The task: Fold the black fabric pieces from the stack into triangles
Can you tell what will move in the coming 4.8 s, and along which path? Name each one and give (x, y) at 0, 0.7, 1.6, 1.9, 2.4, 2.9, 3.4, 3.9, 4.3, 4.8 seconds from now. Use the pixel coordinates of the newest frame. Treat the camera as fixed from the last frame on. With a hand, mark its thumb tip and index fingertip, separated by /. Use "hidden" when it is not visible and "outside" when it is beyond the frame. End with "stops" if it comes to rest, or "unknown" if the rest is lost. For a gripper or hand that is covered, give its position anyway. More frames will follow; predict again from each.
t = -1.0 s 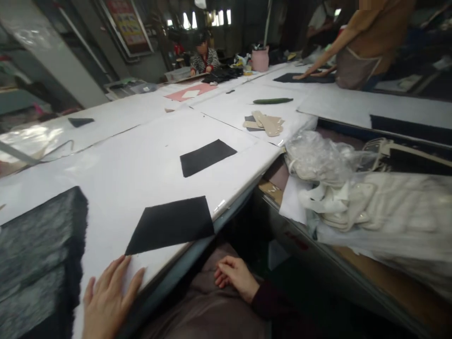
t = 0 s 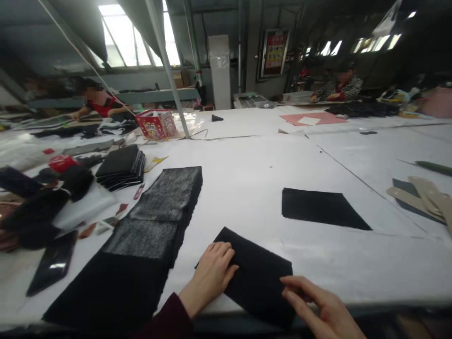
black fabric piece: (253, 278) (237, 268) (232, 267) (231, 266) (230, 265) (230, 265) (234, 268) (236, 268) (236, 269) (238, 272)
left hand: (236, 265)/(238, 256) (223, 236)/(229, 229) (222, 231)/(228, 219) (221, 229)/(227, 218) (223, 230)/(227, 218) (222, 227)/(224, 216) (219, 233)/(227, 222) (220, 234)/(228, 222) (222, 235)/(232, 224) (226, 238)/(237, 228)
right hand: (279, 281)/(273, 273) (236, 228)/(235, 224) (233, 230)/(227, 221) (232, 228)/(226, 219) (232, 228)/(226, 219) (233, 228)/(227, 220) (235, 232)/(228, 224) (238, 235)/(232, 229) (239, 235)/(233, 230) (247, 242)/(240, 236)

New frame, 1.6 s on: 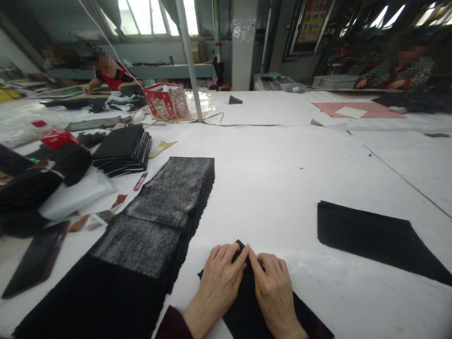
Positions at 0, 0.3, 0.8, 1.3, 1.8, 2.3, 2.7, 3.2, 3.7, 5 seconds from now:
black fabric piece: (247, 306) (246, 305) (245, 302) (244, 302) (250, 307) (252, 307) (252, 308) (255, 315) (257, 315) (269, 325)
left hand: (240, 264)/(251, 248) (240, 262)/(249, 246) (242, 262)/(248, 244) (240, 257)/(243, 240) (237, 269)/(249, 253) (239, 272)/(251, 255) (242, 274)/(257, 258) (248, 281)/(264, 267) (260, 292)/(279, 279) (296, 329)/(325, 323)
right hand: (257, 267)/(249, 250) (257, 265)/(247, 248) (256, 263)/(248, 247) (257, 264)/(249, 248) (260, 271)/(250, 256) (265, 279)/(255, 264) (267, 279)/(258, 268) (280, 296)/(269, 281) (300, 317)/(287, 301) outside

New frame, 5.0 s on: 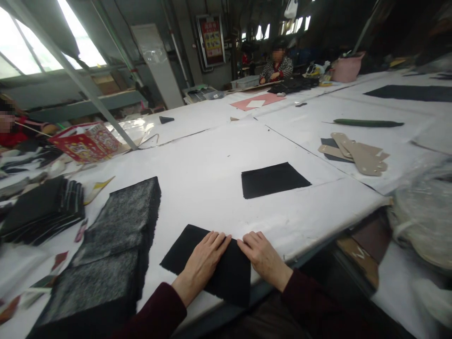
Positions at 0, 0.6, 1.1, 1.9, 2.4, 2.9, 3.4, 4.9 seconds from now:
black fabric piece: (220, 266) (218, 266) (214, 255) (271, 203) (271, 193) (271, 180) stops
left hand: (218, 250)/(233, 237) (220, 252)/(241, 237) (192, 231)/(199, 227) (249, 177)/(250, 177) (233, 182)/(232, 177) outside/(76, 337) outside outside
right hand: (246, 249)/(238, 243) (263, 247)/(251, 238) (238, 248)/(237, 245) (284, 169)/(281, 166) unknown

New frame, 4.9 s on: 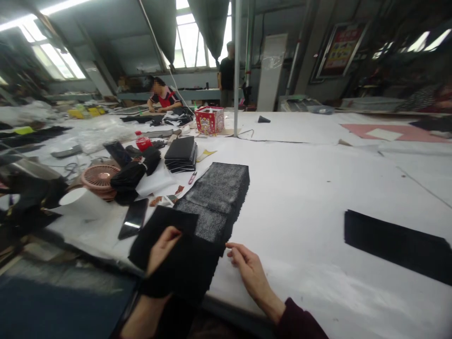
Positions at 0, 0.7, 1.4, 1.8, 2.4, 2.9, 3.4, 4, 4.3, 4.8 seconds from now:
black fabric piece: (173, 259) (330, 292) (306, 269) (304, 261) (302, 255) (300, 255) (302, 265) (308, 275) (312, 281) (318, 290)
left hand: (186, 236)/(193, 241) (295, 266)/(304, 256) (297, 241)/(306, 231) (293, 238)/(303, 229) (294, 236)/(301, 227) (292, 236)/(299, 227) (291, 236)/(302, 230) (291, 237)/(303, 230) (294, 241)/(309, 233) (301, 249)/(317, 243)
right hand: (235, 249)/(228, 246) (321, 251)/(322, 257) (311, 244)/(304, 235) (310, 242)/(303, 231) (308, 241)/(302, 229) (308, 242)/(301, 231) (307, 245)/(300, 234) (312, 246)/(304, 236) (316, 253)/(309, 243) (326, 263)/(319, 252)

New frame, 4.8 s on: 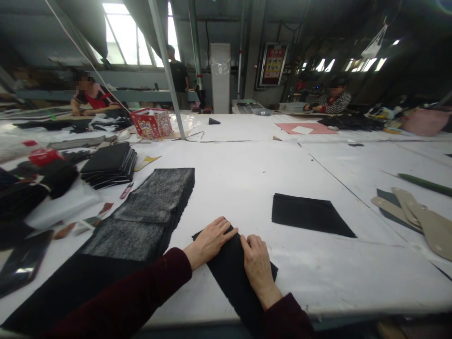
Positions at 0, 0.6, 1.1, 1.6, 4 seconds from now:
black fabric piece: (233, 273) (240, 275) (247, 280) (255, 282) (291, 245)
left hand: (225, 239)/(238, 229) (232, 245)/(246, 237) (239, 251)/(254, 246) (247, 258)/(265, 254) (268, 231)/(268, 232)
right hand: (245, 245)/(241, 237) (257, 257)/(252, 248) (267, 266)/(260, 256) (275, 272)/(269, 262) (303, 258)/(297, 247)

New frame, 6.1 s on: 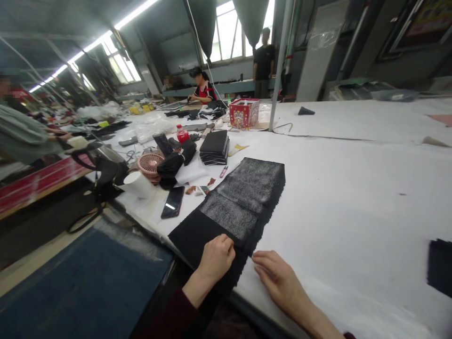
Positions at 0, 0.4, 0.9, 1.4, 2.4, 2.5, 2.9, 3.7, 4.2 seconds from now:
black fabric piece: (200, 245) (200, 243) (216, 248) (243, 256) outside outside (390, 314) (371, 276) (370, 273)
right hand: (262, 267)/(253, 263) (245, 259)/(236, 253) (245, 260)/(236, 255) (274, 260)/(267, 252) (378, 273)/(372, 266) (374, 270)/(367, 263) (370, 269)/(360, 259) (363, 266)/(354, 252) (363, 264)/(354, 251)

